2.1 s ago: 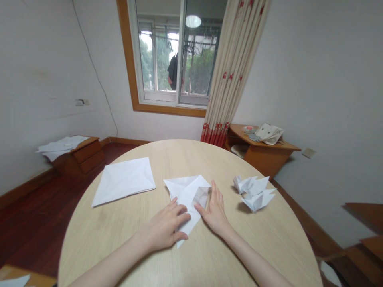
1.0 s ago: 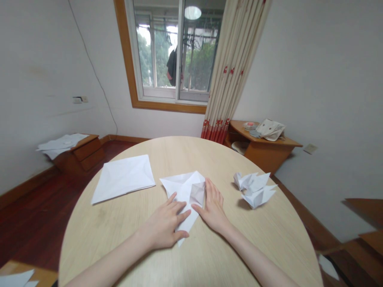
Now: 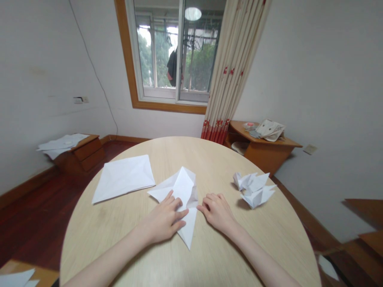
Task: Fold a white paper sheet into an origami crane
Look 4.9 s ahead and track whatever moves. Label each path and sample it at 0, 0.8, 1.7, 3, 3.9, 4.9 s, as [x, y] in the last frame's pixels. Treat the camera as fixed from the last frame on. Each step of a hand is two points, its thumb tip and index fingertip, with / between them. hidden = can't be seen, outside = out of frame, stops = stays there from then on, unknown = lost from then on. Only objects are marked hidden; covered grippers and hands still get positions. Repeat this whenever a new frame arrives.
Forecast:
partly folded white origami paper: [183, 197] [182, 198] [182, 197] [182, 195] [189, 195] [191, 191]
left hand: [185, 222]/[190, 214] [181, 221]/[191, 214] [180, 222]/[190, 215] [194, 229]/[190, 214] [180, 232]/[193, 211] [179, 202]/[179, 185]
right hand: [199, 204]/[204, 211] [197, 224]/[202, 230] [194, 251]/[202, 251] [199, 204]/[191, 195] [207, 208]/[202, 213] [197, 208]/[198, 214]

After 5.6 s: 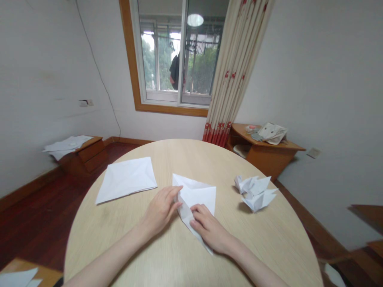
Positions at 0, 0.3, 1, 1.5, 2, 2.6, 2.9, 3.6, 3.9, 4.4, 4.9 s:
left hand: [179, 202]/[183, 188] [182, 207]/[186, 186] [183, 215]/[183, 185] stops
right hand: [190, 220]/[190, 227] [192, 222]/[193, 221] [193, 221]/[195, 218] [195, 216]/[195, 217] [192, 217]/[194, 217] [191, 216]/[195, 218] [186, 218]/[193, 223] [185, 225]/[192, 226] [187, 229]/[195, 230] [191, 238]/[200, 234] [196, 253]/[206, 243]

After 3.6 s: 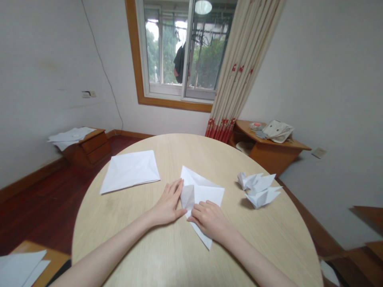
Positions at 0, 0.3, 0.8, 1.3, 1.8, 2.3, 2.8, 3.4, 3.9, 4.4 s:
left hand: [186, 210]/[186, 181] [186, 210]/[185, 181] [186, 210]/[186, 181] [186, 210]/[185, 181] [186, 210]/[186, 180] [186, 210]/[186, 181] [186, 209]/[186, 178] [186, 206]/[186, 177] [186, 215]/[198, 213] [189, 215]/[192, 218]
right hand: [187, 217]/[194, 219] [189, 222]/[197, 222] [192, 230]/[202, 227] [198, 244]/[208, 235] [203, 252]/[212, 239] [204, 252]/[212, 238] [201, 212]/[199, 210] [198, 210]/[191, 199] [197, 208]/[191, 197] [198, 211]/[193, 199]

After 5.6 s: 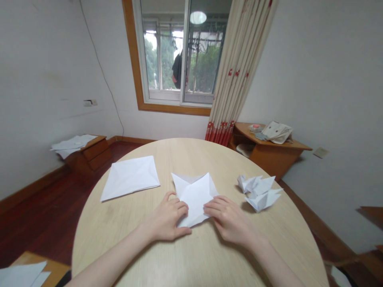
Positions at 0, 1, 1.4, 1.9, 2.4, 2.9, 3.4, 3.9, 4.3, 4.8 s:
left hand: [192, 233]/[187, 219] [192, 237]/[190, 220] [187, 224]/[192, 219] [186, 226]/[194, 218] [186, 226]/[196, 215] [186, 225]/[195, 216] [188, 224]/[194, 214] [187, 220]/[193, 213] stops

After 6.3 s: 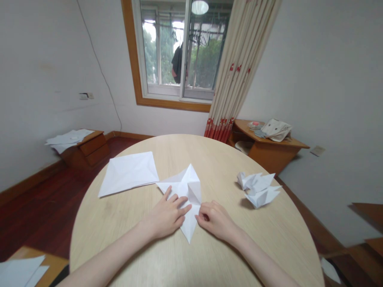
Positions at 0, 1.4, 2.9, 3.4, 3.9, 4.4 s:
right hand: [198, 215]/[202, 223] [193, 238]/[199, 246] [200, 228]/[191, 217] [203, 233]/[191, 218] [203, 234]/[191, 217] [202, 212]/[200, 215]

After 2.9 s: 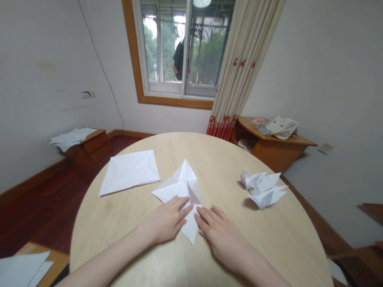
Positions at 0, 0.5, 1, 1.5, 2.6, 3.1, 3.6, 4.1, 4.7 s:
right hand: [202, 228]/[193, 217] [205, 233]/[192, 218] [204, 235]/[192, 217] [203, 212]/[202, 215] [203, 211]/[204, 218] [201, 222]/[203, 231] [197, 237]/[200, 246] [195, 241]/[201, 253] [196, 236]/[203, 249]

